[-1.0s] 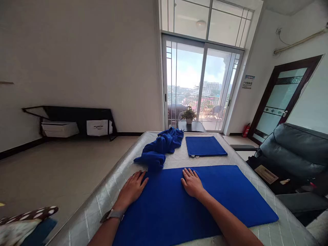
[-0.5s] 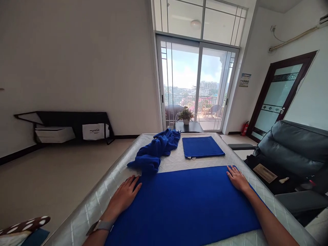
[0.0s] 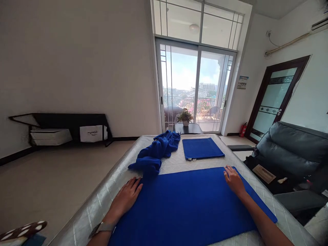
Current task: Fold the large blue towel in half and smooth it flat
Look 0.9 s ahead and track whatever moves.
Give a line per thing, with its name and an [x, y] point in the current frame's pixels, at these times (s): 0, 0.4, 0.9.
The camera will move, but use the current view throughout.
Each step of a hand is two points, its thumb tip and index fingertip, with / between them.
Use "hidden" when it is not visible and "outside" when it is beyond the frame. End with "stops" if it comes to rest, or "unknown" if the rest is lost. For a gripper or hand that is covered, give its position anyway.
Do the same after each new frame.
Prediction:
right hand: [225, 172]/[223, 167] [149, 198]/[151, 185] [170, 185]/[174, 174]

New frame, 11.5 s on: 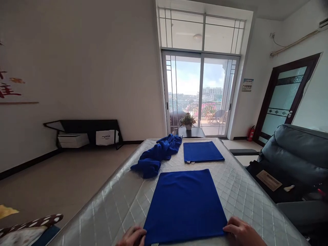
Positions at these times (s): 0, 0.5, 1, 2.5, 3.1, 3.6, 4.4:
right hand: [230, 234]/[220, 236] [206, 206]/[207, 194] [208, 207]/[209, 194] [203, 185]/[206, 177] [204, 187]/[206, 178] [204, 186]/[206, 178] [202, 177]/[204, 170]

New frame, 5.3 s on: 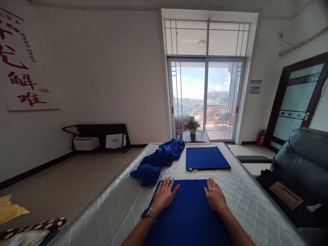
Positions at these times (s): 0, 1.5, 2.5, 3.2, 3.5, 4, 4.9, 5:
left hand: [179, 186]/[174, 179] [172, 189]/[168, 181] [170, 190]/[165, 181] [201, 196]/[202, 189] [211, 189]/[211, 183] [189, 190]/[187, 181] [169, 191]/[165, 181] [169, 190]/[165, 181]

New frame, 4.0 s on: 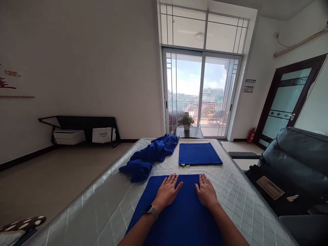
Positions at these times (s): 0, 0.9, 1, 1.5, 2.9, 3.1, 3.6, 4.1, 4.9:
left hand: [181, 185]/[179, 176] [160, 186]/[156, 177] [160, 186]/[156, 177] [160, 187]/[157, 177] [163, 194]/[157, 183] [160, 194]/[154, 184] [161, 194]/[154, 184] [160, 195]/[155, 184] [200, 182]/[198, 177]
right hand: [196, 184]/[200, 176] [195, 184]/[200, 176] [195, 185]/[200, 176] [195, 192]/[200, 182] [196, 192]/[201, 182] [195, 192]/[201, 182] [195, 185]/[199, 176] [195, 184]/[199, 175] [199, 185]/[199, 176]

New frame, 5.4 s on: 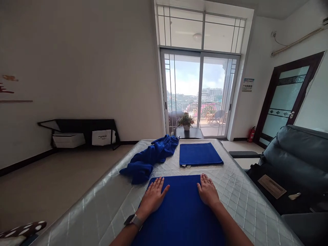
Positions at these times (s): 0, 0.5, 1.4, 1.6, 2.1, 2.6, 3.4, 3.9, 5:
left hand: [168, 188]/[165, 179] [163, 187]/[156, 179] [163, 188]/[157, 179] [162, 188]/[156, 178] [200, 196]/[196, 184] [174, 200]/[169, 187] [160, 201]/[154, 189] [164, 203]/[159, 190] [155, 225]/[151, 204]
right hand: [198, 184]/[201, 176] [198, 184]/[201, 176] [198, 192]/[202, 182] [198, 192]/[202, 182] [199, 192]/[202, 183] [199, 191]/[202, 182] [200, 200]/[203, 188] [200, 205]/[204, 192] [200, 204]/[204, 191]

